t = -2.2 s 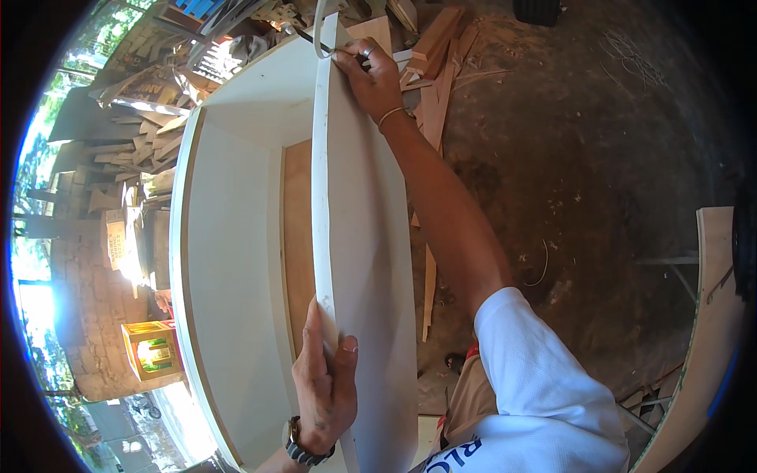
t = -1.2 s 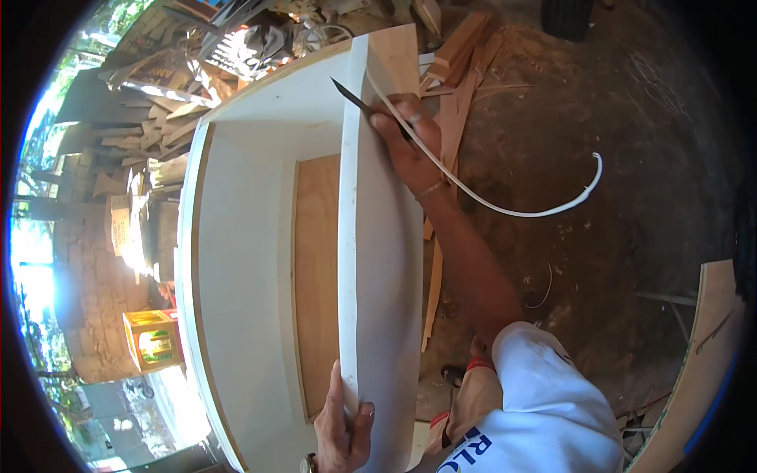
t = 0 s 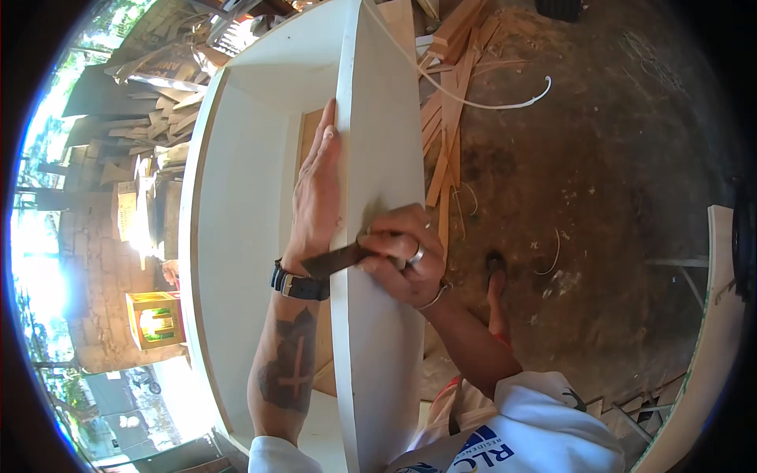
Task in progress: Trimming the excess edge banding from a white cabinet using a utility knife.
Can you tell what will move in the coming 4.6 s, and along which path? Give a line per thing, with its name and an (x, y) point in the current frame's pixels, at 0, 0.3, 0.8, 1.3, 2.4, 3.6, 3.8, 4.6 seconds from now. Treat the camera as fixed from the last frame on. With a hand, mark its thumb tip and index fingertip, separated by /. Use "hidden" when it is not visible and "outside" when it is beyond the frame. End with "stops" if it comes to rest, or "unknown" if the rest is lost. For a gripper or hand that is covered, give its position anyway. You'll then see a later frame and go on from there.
orange and black utility knife: (364, 250) (361, 219) (363, 177) (357, 165) (359, 171) (356, 145) (354, 144) (362, 90)
left hand: (326, 129)/(330, 101) (321, 134)/(330, 105) (329, 135)/(328, 106) (321, 139)/(323, 111) (314, 141)/(320, 119) stops
right hand: (357, 261)/(368, 241) (354, 226)/(363, 207) (356, 181)/(364, 172) (349, 172)/(358, 162) (354, 176)/(360, 162) (349, 150)/(360, 144) (346, 150)/(358, 142) (355, 91)/(363, 92)

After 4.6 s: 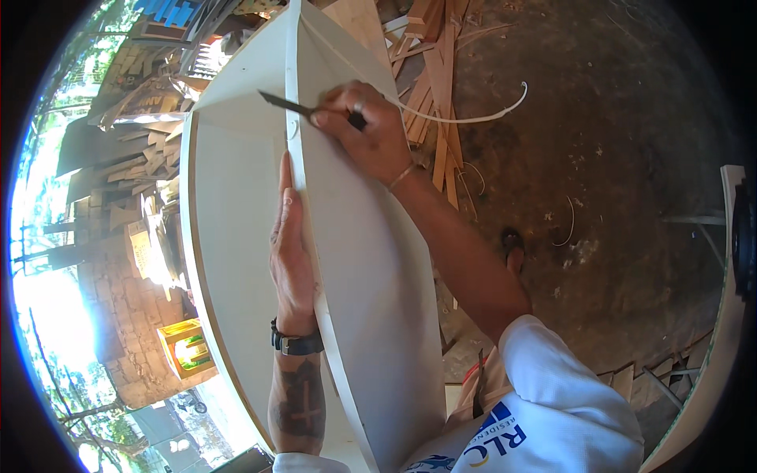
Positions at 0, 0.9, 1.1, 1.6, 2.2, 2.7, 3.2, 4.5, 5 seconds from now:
orange and black utility knife: (322, 115) (319, 146) (318, 108) (331, 215) (334, 239) (340, 272) (354, 309) (324, 171) (316, 92)
left hand: (286, 192)/(288, 157) (284, 195)/(291, 164) (283, 196)/(288, 160) (283, 191)/(289, 161) (286, 187)/(286, 150) (286, 186)/(292, 150) (293, 183)/(298, 149) (287, 197)/(290, 174) (285, 178)/(289, 151)
right hand: (315, 119)/(324, 116) (314, 153)/(318, 141) (314, 114)/(320, 110) (327, 218)/(336, 207) (331, 240)/(346, 234) (332, 283)/(344, 268) (345, 320)/(353, 304) (319, 180)/(330, 168) (316, 98)/(320, 94)

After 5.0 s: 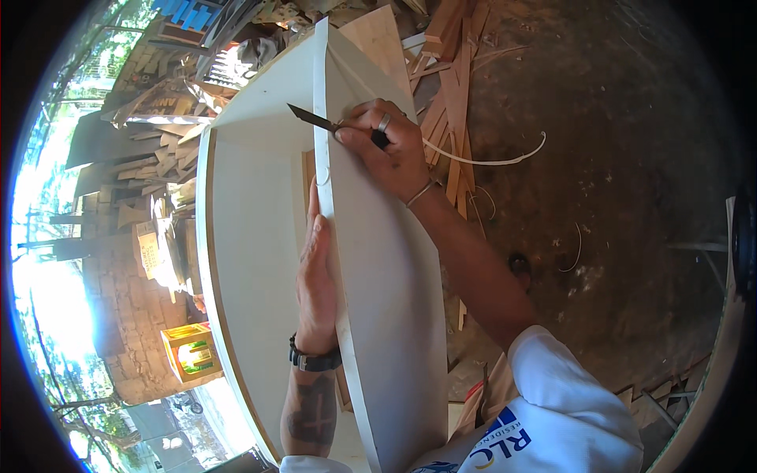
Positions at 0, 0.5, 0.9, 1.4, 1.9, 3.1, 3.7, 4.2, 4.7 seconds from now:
orange and black utility knife: (344, 129) (339, 93) (336, 81) (335, 73) (334, 68) (334, 63) (333, 64) (333, 63) (332, 53)
long thin white strip of edge banding: (455, 158) (455, 158) (455, 158) (455, 158) (419, 32) (419, 34) (417, 26) (415, 31) (401, 25)
left hand: (314, 219)/(315, 186) (310, 128)/(317, 111) (311, 91)/(324, 87) (308, 94)/(314, 89) (311, 90)/(312, 83) (312, 81)/(305, 74) (314, 82)/(307, 74) (310, 87)/(310, 80) (314, 82)/(309, 73)
right hand: (344, 136)/(348, 131) (336, 97)/(340, 91) (335, 87)/(341, 80) (330, 78)/(341, 74) (333, 72)/(337, 64) (336, 68)/(338, 60) (335, 66)/(338, 59) (335, 65)/(338, 58) (333, 54)/(335, 47)

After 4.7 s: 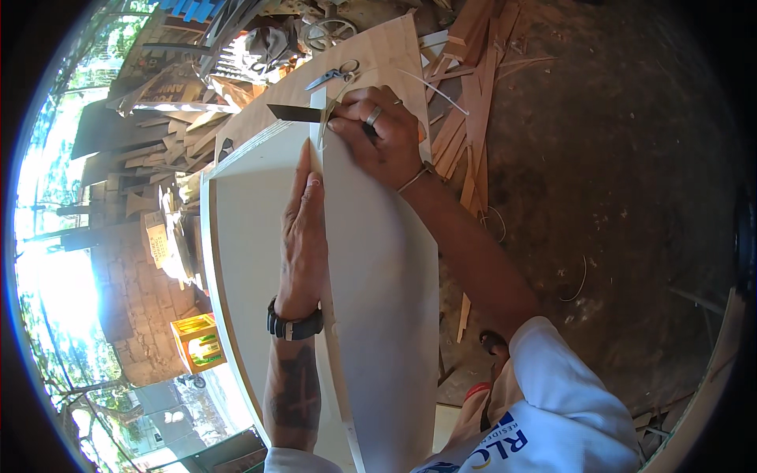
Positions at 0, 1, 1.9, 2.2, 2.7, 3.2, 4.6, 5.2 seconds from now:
orange and black utility knife: (335, 118) (574, 312) (329, 153) (329, 149) (365, 95) hidden (381, 139) (373, 136)
long thin white strip of edge banding: (423, 82) (541, 151) stops
left hand: (312, 177)/(308, 144) (324, 186)/(315, 140) (312, 188)/(304, 150) (321, 196)/(300, 156) (309, 183)/(302, 140) (347, 186)/(327, 166) (406, 146)/(347, 173) (396, 151)/(341, 181)
right hand: (336, 120)/(338, 110) (570, 306)/(567, 311) (322, 161)/(328, 147) (320, 156)/(334, 148) (354, 92)/(353, 86) (579, 327)/(584, 329) (389, 147)/(370, 133) (384, 146)/(363, 133)

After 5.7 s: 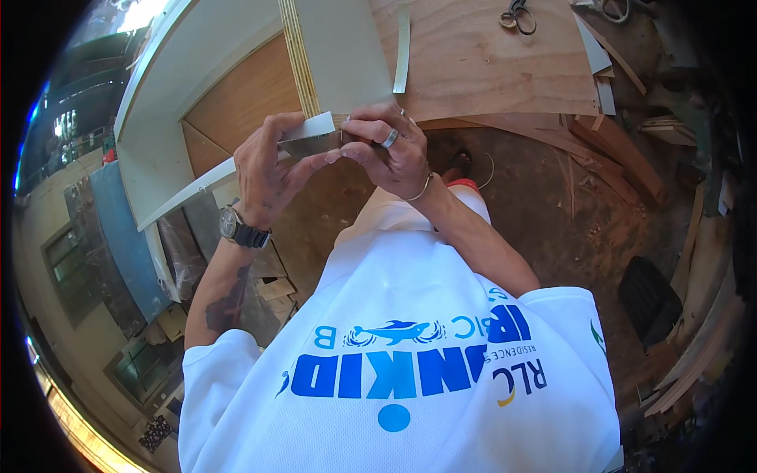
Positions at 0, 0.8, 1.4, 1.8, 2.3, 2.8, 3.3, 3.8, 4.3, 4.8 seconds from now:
left hand: (338, 156)/(300, 120) (335, 145)/(300, 115) (330, 140)/(299, 111) (334, 139)/(299, 111) (334, 142)/(299, 111) (335, 152)/(297, 111) (341, 168)/(299, 112) (341, 153)/(296, 113) (331, 142)/(293, 113) (327, 139)/(284, 126)
right hand: (339, 148)/(348, 128) (338, 142)/(346, 126) (333, 139)/(347, 126) (335, 139)/(349, 129) (334, 139)/(350, 129) (334, 140)/(349, 127) (339, 144)/(347, 136) (334, 144)/(347, 129) (327, 142)/(341, 131) (326, 140)/(342, 131)

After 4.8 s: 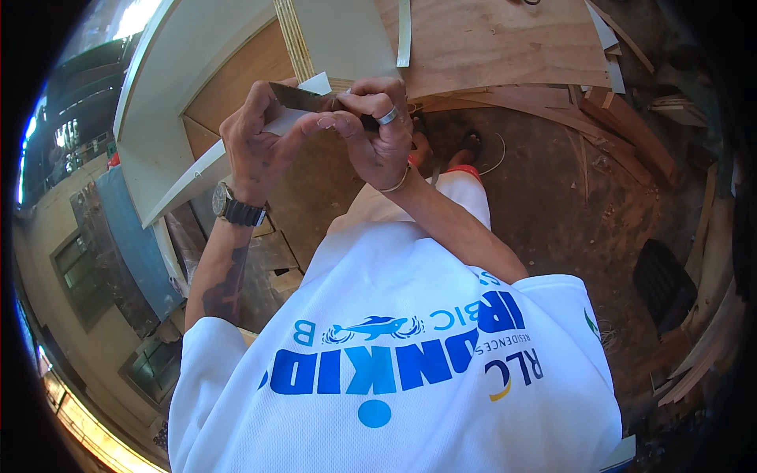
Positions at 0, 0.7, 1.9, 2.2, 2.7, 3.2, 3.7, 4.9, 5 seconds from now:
orange and black utility knife: (338, 106) (339, 101) (344, 99) (351, 91) (463, 120) (473, 148) (450, 134) (312, 103) (314, 98)
left hand: (328, 114)/(281, 104) (324, 105)/(279, 106) (334, 96)/(298, 102) (344, 97)/(304, 103) (347, 123)/(308, 98) (326, 107)/(292, 97) (294, 123)/(287, 95) (286, 93)/(296, 66) (288, 93)/(294, 67)
right hand: (326, 114)/(342, 104) (326, 112)/(344, 103) (335, 105)/(351, 109) (349, 101)/(365, 110) (491, 78)/(467, 89) (498, 105)/(469, 115) (448, 128)/(441, 114) (290, 101)/(331, 69) (294, 98)/(334, 68)

